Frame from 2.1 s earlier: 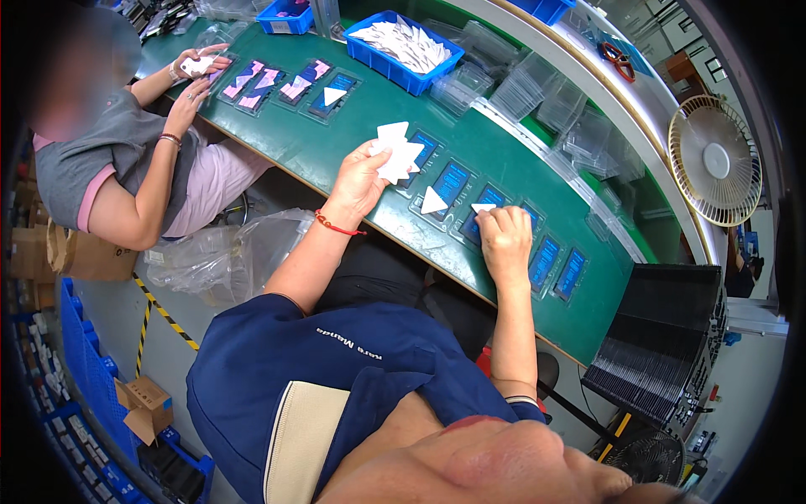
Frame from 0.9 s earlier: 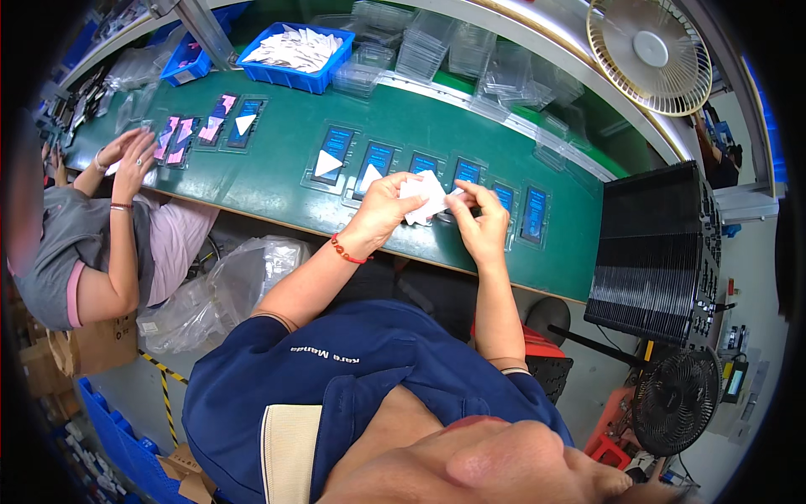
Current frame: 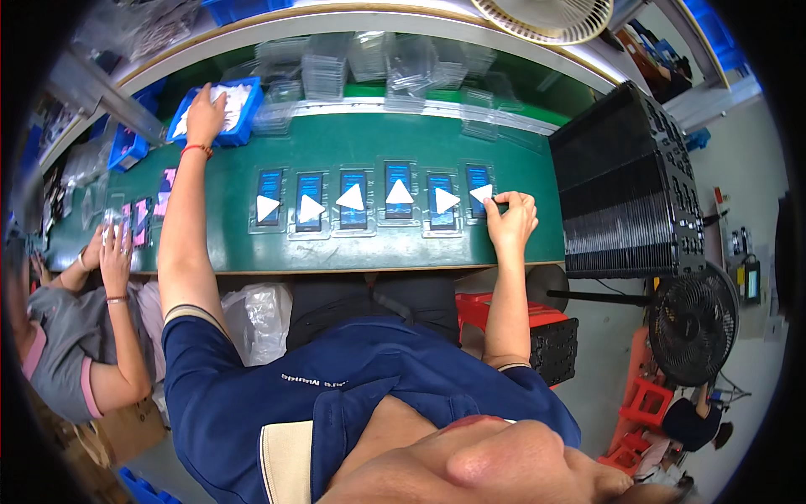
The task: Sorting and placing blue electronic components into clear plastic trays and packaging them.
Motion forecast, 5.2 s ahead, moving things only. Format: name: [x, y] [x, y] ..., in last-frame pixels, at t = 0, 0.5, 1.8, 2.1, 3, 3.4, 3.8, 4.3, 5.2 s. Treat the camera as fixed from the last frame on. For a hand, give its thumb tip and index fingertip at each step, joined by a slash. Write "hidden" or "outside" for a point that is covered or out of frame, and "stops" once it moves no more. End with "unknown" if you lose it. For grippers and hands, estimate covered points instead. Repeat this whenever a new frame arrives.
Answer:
black plastic tray: [674, 174] [679, 170] [550, 374] [540, 362] [510, 348] hidden hidden hidden hidden
left hand: [220, 90]/[208, 80] [404, 229]/[421, 219] [399, 281]/[425, 275] [397, 282]/[423, 274] [417, 284]/[427, 274] stops
right hand: [490, 202]/[501, 201] [659, 189]/[676, 187] [553, 344]/[558, 348] [536, 330]/[539, 334] [454, 249]/[462, 196] [451, 241]/[457, 192] [497, 200]/[518, 171] [508, 192]/[514, 177] [504, 195]/[505, 185]

